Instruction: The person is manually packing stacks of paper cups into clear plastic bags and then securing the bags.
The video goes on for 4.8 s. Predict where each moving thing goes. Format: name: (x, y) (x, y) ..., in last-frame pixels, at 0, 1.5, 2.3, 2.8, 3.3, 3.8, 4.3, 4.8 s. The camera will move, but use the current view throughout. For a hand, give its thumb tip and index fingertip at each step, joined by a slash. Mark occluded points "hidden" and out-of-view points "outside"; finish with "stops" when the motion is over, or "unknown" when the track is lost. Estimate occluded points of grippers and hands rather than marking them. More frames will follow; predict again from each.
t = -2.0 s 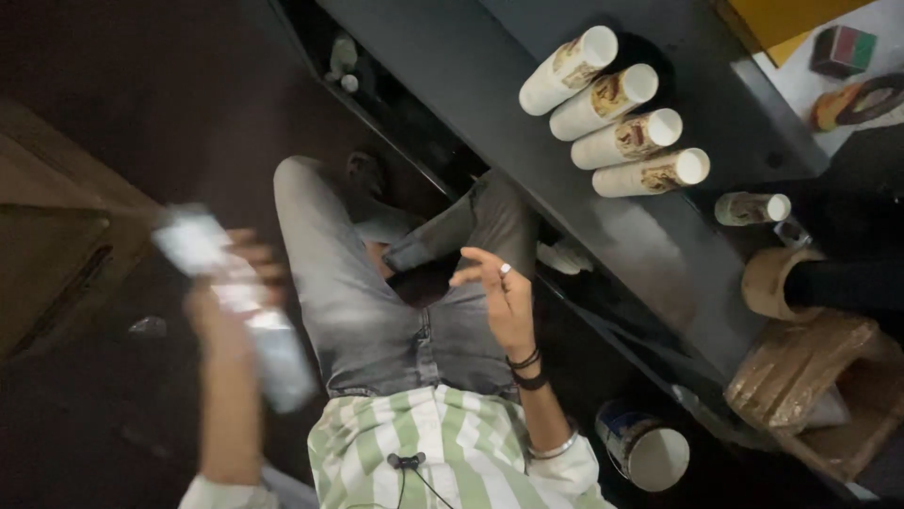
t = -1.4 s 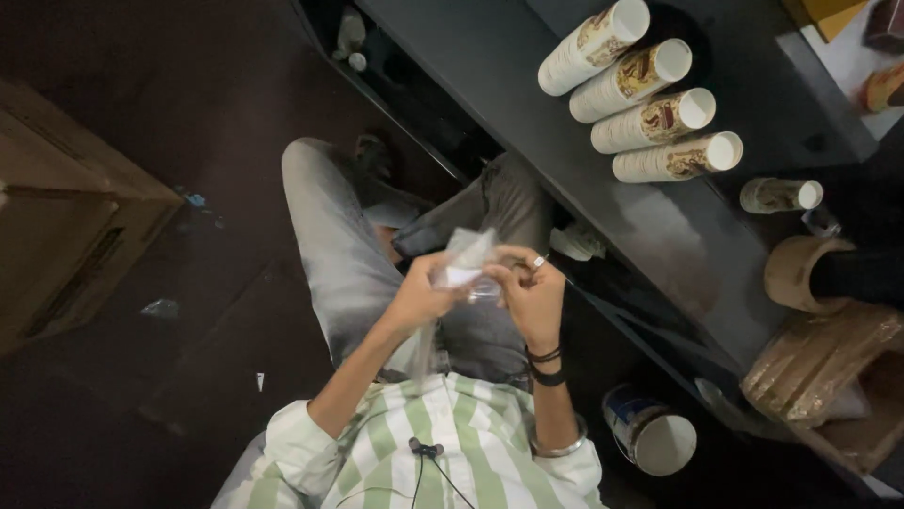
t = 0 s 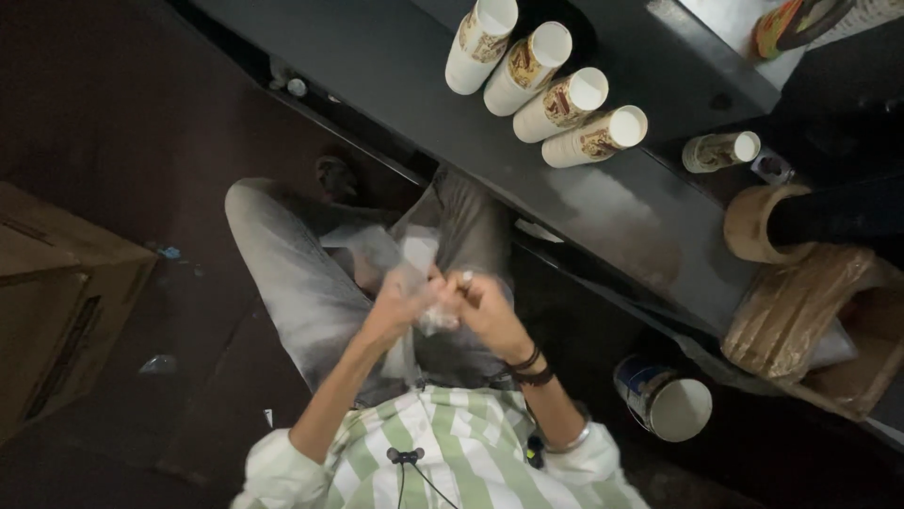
bundle of clear plastic bags: (414, 283) (404, 292) (379, 266) (365, 252) (366, 272) (285, 224) (440, 287) (450, 304)
stack of paper cups: (593, 139) (420, 384) hidden hidden hidden hidden hidden hidden
long stack of paper cups: hidden hidden outside outside outside (373, 278) (570, 263) (679, 149)
clear plastic bag: (379, 254) (424, 371) hidden hidden hidden hidden hidden hidden
left hand: (437, 288)/(440, 286) (436, 307)/(434, 300) (286, 324)/(297, 319) (370, 237)/(381, 244) (384, 240)/(394, 246) (330, 225)/(330, 185) (456, 264)/(488, 284) (468, 306)/(477, 315)
right hand: (450, 295)/(450, 305) (433, 324)/(430, 348) (750, 249)/(747, 240) unknown

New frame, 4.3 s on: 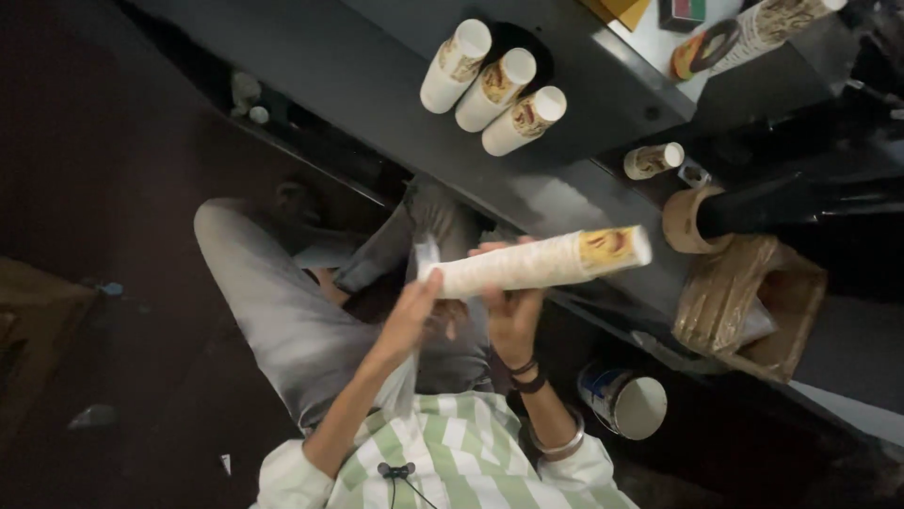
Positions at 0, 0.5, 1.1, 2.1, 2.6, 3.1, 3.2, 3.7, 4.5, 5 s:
bundle of clear plastic bags: (420, 297) (427, 315) (426, 314) (427, 310) (426, 309) stops
long stack of paper cups: (540, 263) (624, 157) (597, 126) (542, 150) stops
stack of paper cups: hidden hidden hidden (589, 184) (585, 171) (566, 178) stops
short stack of paper cups: (653, 160) (653, 160) (653, 160) (653, 160) (653, 160) (653, 160) (653, 160) (690, 147) hidden hidden
tall stack of paper cups: (777, 25) (777, 25) (777, 25) hidden hidden hidden hidden hidden (739, 168) (673, 185)
left hand: (434, 273)/(464, 291) (444, 316)/(453, 325) (442, 312)/(450, 319) (443, 309)/(449, 318) (443, 307)/(450, 316) stops
right hand: (486, 284)/(522, 240) (537, 192)/(571, 163) (541, 154)/(586, 130) (567, 191)/(607, 174) (586, 174)/(638, 146) (602, 190)/(645, 175) (596, 195)/(637, 173) (666, 147)/(722, 139) (670, 184)/(718, 165) (604, 205)/(642, 179)

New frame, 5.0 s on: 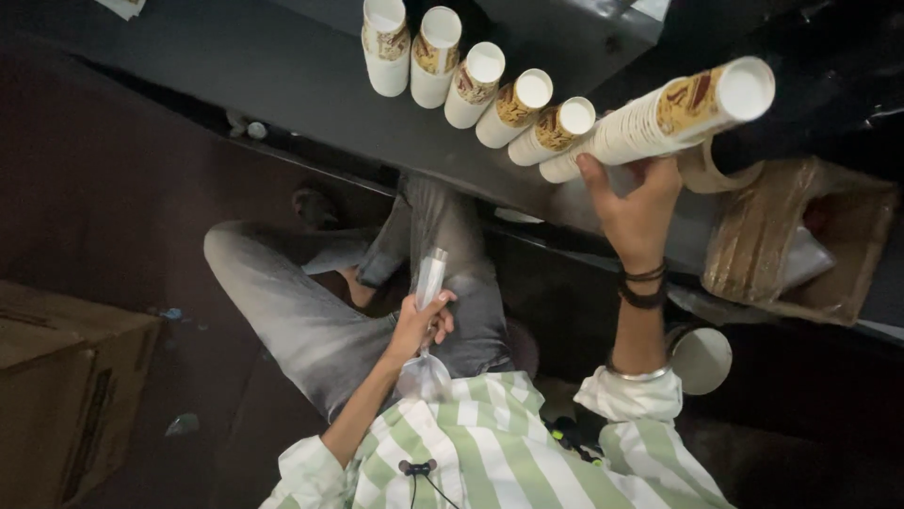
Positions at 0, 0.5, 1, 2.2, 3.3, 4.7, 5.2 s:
bundle of clear plastic bags: (428, 294) (427, 295) (429, 293) (429, 298) (352, 338) (372, 276) (396, 274)
tall stack of paper cups: (657, 123) (763, 122) (634, 175) (624, 179) stops
short stack of paper cups: hidden hidden hidden (652, 157) (661, 95) stops
clear plastic bag: hidden hidden hidden hidden (389, 287) (344, 301) (396, 281)
left hand: (443, 295)/(453, 300) (442, 295)/(452, 299) (444, 295)/(453, 298) (444, 299)/(454, 304) (387, 318)/(357, 274) (396, 269)/(403, 265) (417, 271)/(420, 268)
right hand: (580, 162)/(620, 124) (639, 152)/(719, 109) (601, 190)/(640, 167) (633, 173)/(678, 144) (385, 294)/(383, 279) (418, 241)/(414, 233) (465, 236)/(454, 251)

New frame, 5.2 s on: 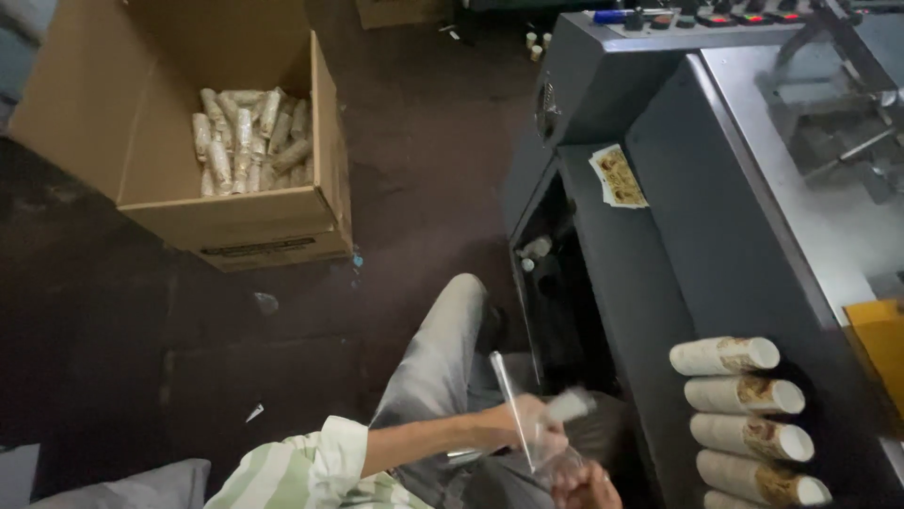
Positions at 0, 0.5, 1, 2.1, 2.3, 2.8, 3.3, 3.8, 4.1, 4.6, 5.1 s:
bundle of clear plastic bags: (544, 420) (567, 500) outside (511, 421) (394, 313) (523, 418) (531, 426) (553, 433) (540, 397) (553, 413) (554, 428)
tall stack of paper cups: outside outside outside (495, 485) (427, 355) hidden hidden hidden hidden hidden hidden
clear plastic bag: (525, 417) outside outside (505, 475) (429, 348) hidden hidden hidden hidden hidden hidden
clear plastic bag: hidden hidden hidden hidden hidden hidden hidden hidden (577, 412) (616, 367) (579, 451)
left hand: (562, 441)/(560, 440) outside outside (532, 450)/(542, 440) (390, 317)/(399, 324) (522, 426)/(550, 377) (547, 459)/(550, 438) (555, 467)/(582, 410) (558, 419)/(554, 424) (576, 434)/(577, 440) (567, 466)/(573, 460)
right hand: (595, 460)/(576, 456) outside outside (543, 437)/(547, 419) (562, 429)/(570, 413) (533, 421)/(535, 414) (559, 436)/(559, 431) (557, 439)/(552, 440) (576, 438)/(571, 447) (621, 478)/(609, 469) (614, 466)/(603, 454)

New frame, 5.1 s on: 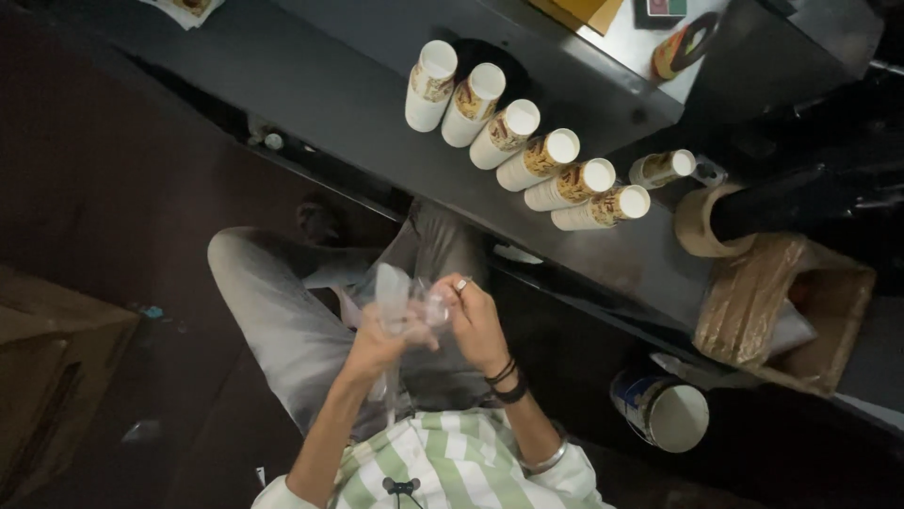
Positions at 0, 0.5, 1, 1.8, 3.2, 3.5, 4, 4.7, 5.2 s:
bundle of clear plastic bags: (391, 314) (437, 315) (554, 239) (431, 276) (274, 360) (302, 344) (304, 348) (321, 334) (311, 344)
stack of paper cups: (600, 211) (600, 211) (600, 211) (394, 345) hidden hidden hidden hidden hidden
clear plastic bag: (421, 308) (411, 367) (610, 287) (409, 338) hidden hidden hidden hidden hidden
left hand: (425, 327)/(427, 315) (454, 323)/(457, 321) (591, 260)/(589, 273) (453, 282)/(456, 293) (248, 326)/(262, 320) (292, 316)/(307, 308) (298, 317)/(312, 312) (316, 302)/(330, 297) (304, 314)/(316, 308)
right hand: (448, 290)/(436, 291) (454, 333)/(447, 334) (639, 248)/(638, 243) (462, 319)/(443, 322) (715, 47)/(711, 51) (725, 44)/(723, 33) (707, 71)/(703, 83) (733, 31)/(753, 56) (748, 15)/(738, 53)

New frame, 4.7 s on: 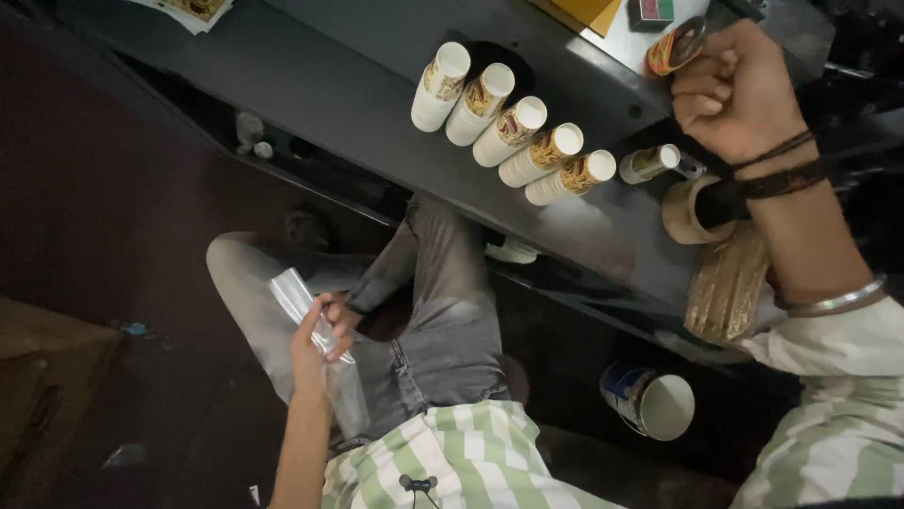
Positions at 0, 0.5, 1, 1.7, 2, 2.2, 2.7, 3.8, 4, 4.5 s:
bundle of clear plastic bags: (321, 336) (310, 347) (315, 337) (381, 309) (374, 310) (372, 315) (397, 308) (402, 294) (390, 290) (350, 320)
orange and yellow rubber bands: hidden hidden hidden hidden (710, 56) (709, 57) hidden (437, 281) (421, 287) (376, 320)
left hand: (315, 305)/(329, 299) (302, 317)/(314, 311) (315, 308)/(327, 302) (408, 299)/(410, 294) (404, 302)/(405, 299) (399, 302)/(401, 300) (423, 300)/(425, 297) (439, 290)/(439, 283) (418, 292)/(419, 282) (376, 320)/(376, 314)
right hand: (714, 38)/(733, 60) (729, 23)/(721, 58) (731, 5)/(733, 25) (738, 10)/(747, 38) (753, 47)/(747, 78) (752, 38)/(739, 74) outside/(721, 22) (459, 284)/(456, 274) (624, 196)/(617, 193) (698, 47)/(693, 43)

